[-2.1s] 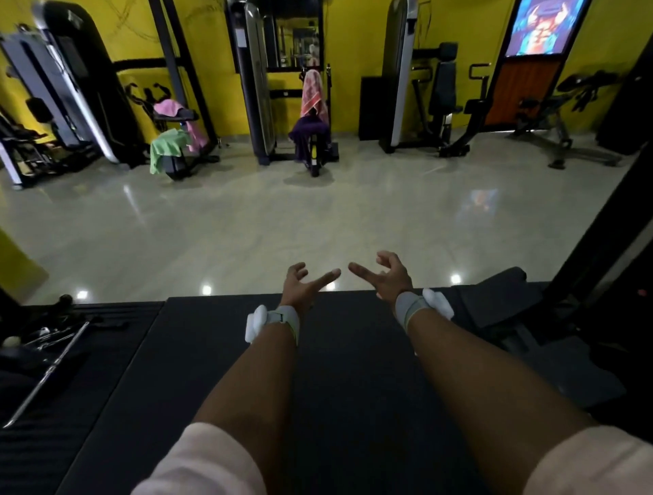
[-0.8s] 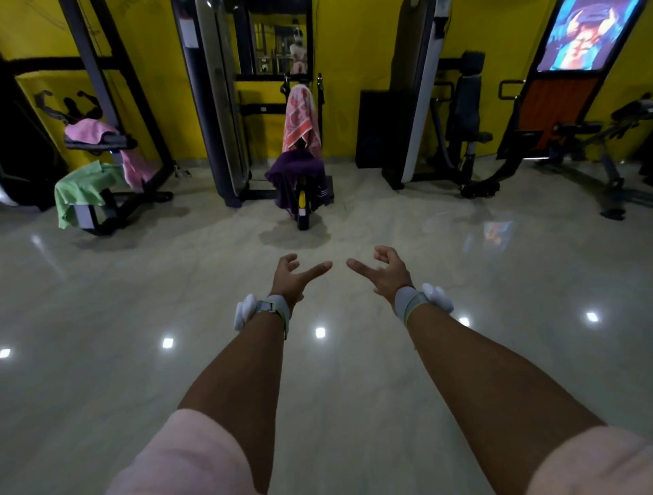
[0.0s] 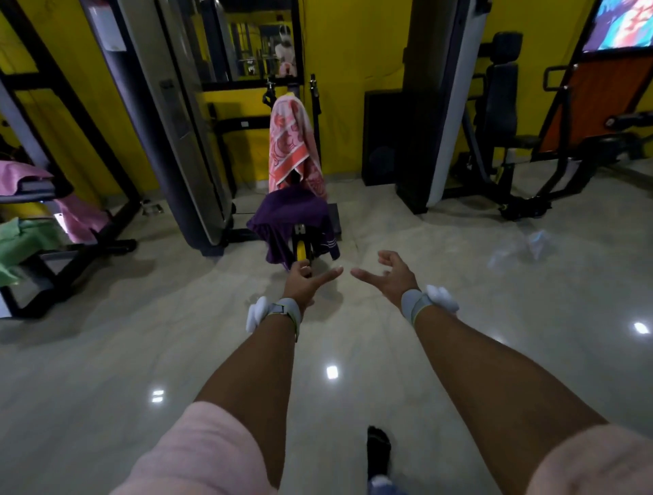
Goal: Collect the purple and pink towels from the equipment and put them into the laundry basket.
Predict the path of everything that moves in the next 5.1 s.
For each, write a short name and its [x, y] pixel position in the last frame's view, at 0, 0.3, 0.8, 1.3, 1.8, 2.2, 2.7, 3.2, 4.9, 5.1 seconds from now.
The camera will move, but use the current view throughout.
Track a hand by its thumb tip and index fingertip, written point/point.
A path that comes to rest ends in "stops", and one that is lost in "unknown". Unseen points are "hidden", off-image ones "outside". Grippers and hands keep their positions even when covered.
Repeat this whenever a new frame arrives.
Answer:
purple towel: [293, 217] [293, 217] [293, 217] [293, 217] [289, 220] [286, 210] [252, 179] [225, 179] [203, 174] [192, 164]
left hand: [339, 264]/[313, 257] [308, 193]/[289, 196] [280, 159]/[268, 165] [274, 166]/[267, 170] [274, 184]/[267, 192] [271, 182]/[266, 184] [226, 157]/[225, 152] [198, 130]/[194, 143] [170, 154]/[160, 149] [174, 145]/[166, 133]
right hand: [352, 266]/[375, 251] [323, 187]/[339, 184] [290, 160]/[302, 160] [280, 177]/[286, 177] [283, 193]/[282, 193] [273, 183]/[273, 186] [222, 146]/[220, 144] [208, 121]/[208, 116] [224, 139]/[221, 132] [203, 156]/[195, 133]

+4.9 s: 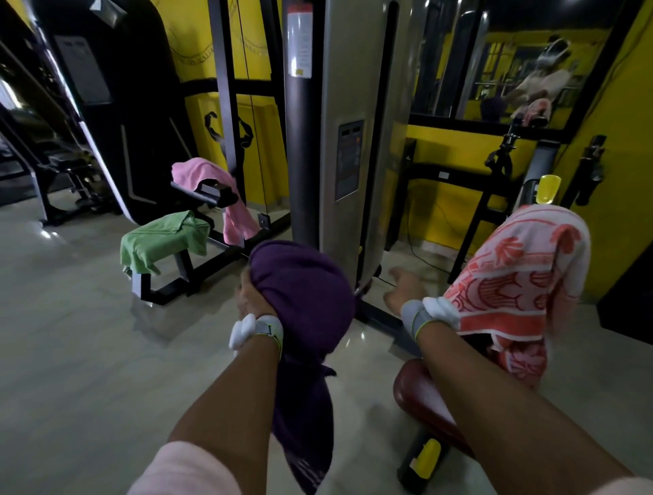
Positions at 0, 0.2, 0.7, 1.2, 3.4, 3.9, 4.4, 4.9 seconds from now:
purple towel: [303, 325] [286, 310] [325, 273] [328, 270] [436, 288] [628, 296] [616, 276] [580, 286]
pink and white patterned towel: [520, 283] [520, 283] [520, 283] [520, 283] [520, 283] [521, 271] [519, 270] [505, 259]
left hand: [256, 283]/[251, 263] [266, 275]/[269, 244] [332, 287]/[288, 252] [309, 282]/[296, 259] [410, 250]/[425, 262] [562, 254]/[533, 223] [536, 235]/[515, 207] [511, 223]/[502, 227]
right hand: [368, 282]/[373, 259] [301, 321]/[319, 254] [367, 255]/[355, 246] [367, 277]/[396, 232] [461, 279]/[467, 288] [647, 282]/outside [631, 264]/outside [595, 280]/[629, 308]

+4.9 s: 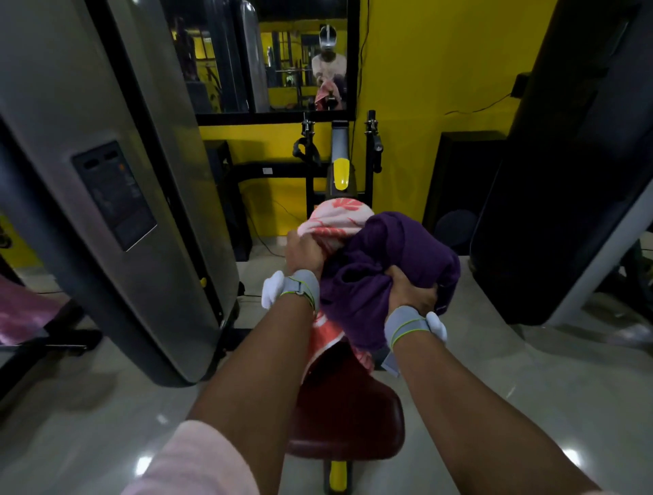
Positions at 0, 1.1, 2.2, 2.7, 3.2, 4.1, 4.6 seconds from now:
purple towel: [383, 274] [273, 346] [297, 324] [309, 304] [321, 282] [288, 269] [237, 269]
pink and white patterned towel: [329, 255] [197, 329] [126, 352] [229, 353] [189, 380] [122, 390] outside
left hand: [305, 235]/[302, 238] [250, 299]/[227, 281] [214, 256]/[211, 257] [258, 304]/[223, 267] [228, 323]/[212, 312] [213, 301]/[202, 283] [51, 286]/outside
right hand: [389, 267]/[421, 278] [271, 307]/[306, 313] [293, 303]/[326, 312] unknown

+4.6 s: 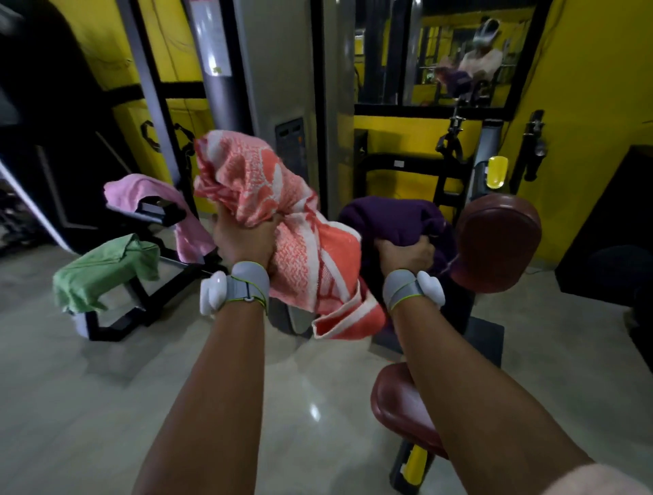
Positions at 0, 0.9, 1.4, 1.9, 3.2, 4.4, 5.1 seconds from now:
purple towel: [396, 235] [74, 252] outside outside outside outside outside
pink and white patterned towel: [291, 235] outside outside outside outside outside hidden
left hand: [282, 209]/[238, 197] outside outside outside outside outside unknown
right hand: [379, 239]/[404, 241] [31, 270]/[77, 244] outside outside outside outside unknown

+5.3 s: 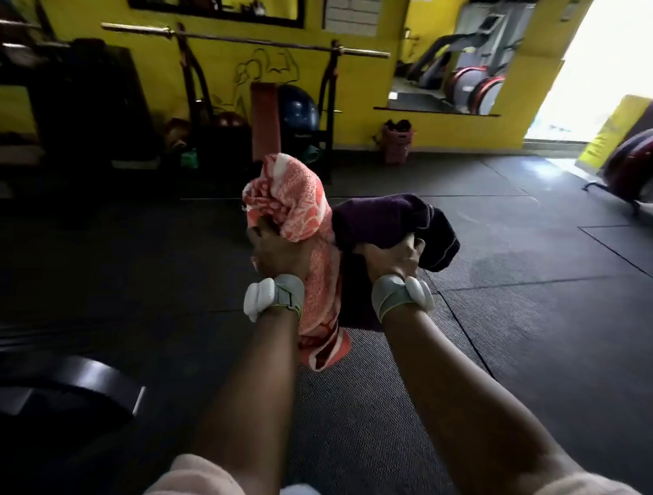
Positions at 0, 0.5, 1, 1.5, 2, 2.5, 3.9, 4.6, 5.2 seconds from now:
purple towel: [386, 233] [302, 137] [226, 104] [128, 86] [22, 70] outside outside outside outside
pink and white patterned towel: [304, 240] [254, 139] [191, 113] [99, 97] outside outside outside outside outside
left hand: [318, 221]/[263, 204] [262, 127]/[225, 120] [192, 98]/[162, 97] [99, 87]/[65, 87] outside outside outside outside outside
right hand: [352, 238]/[393, 231] [284, 141]/[305, 144] [212, 107]/[225, 104] [119, 91]/[129, 88] [7, 73]/[18, 72] outside outside outside outside

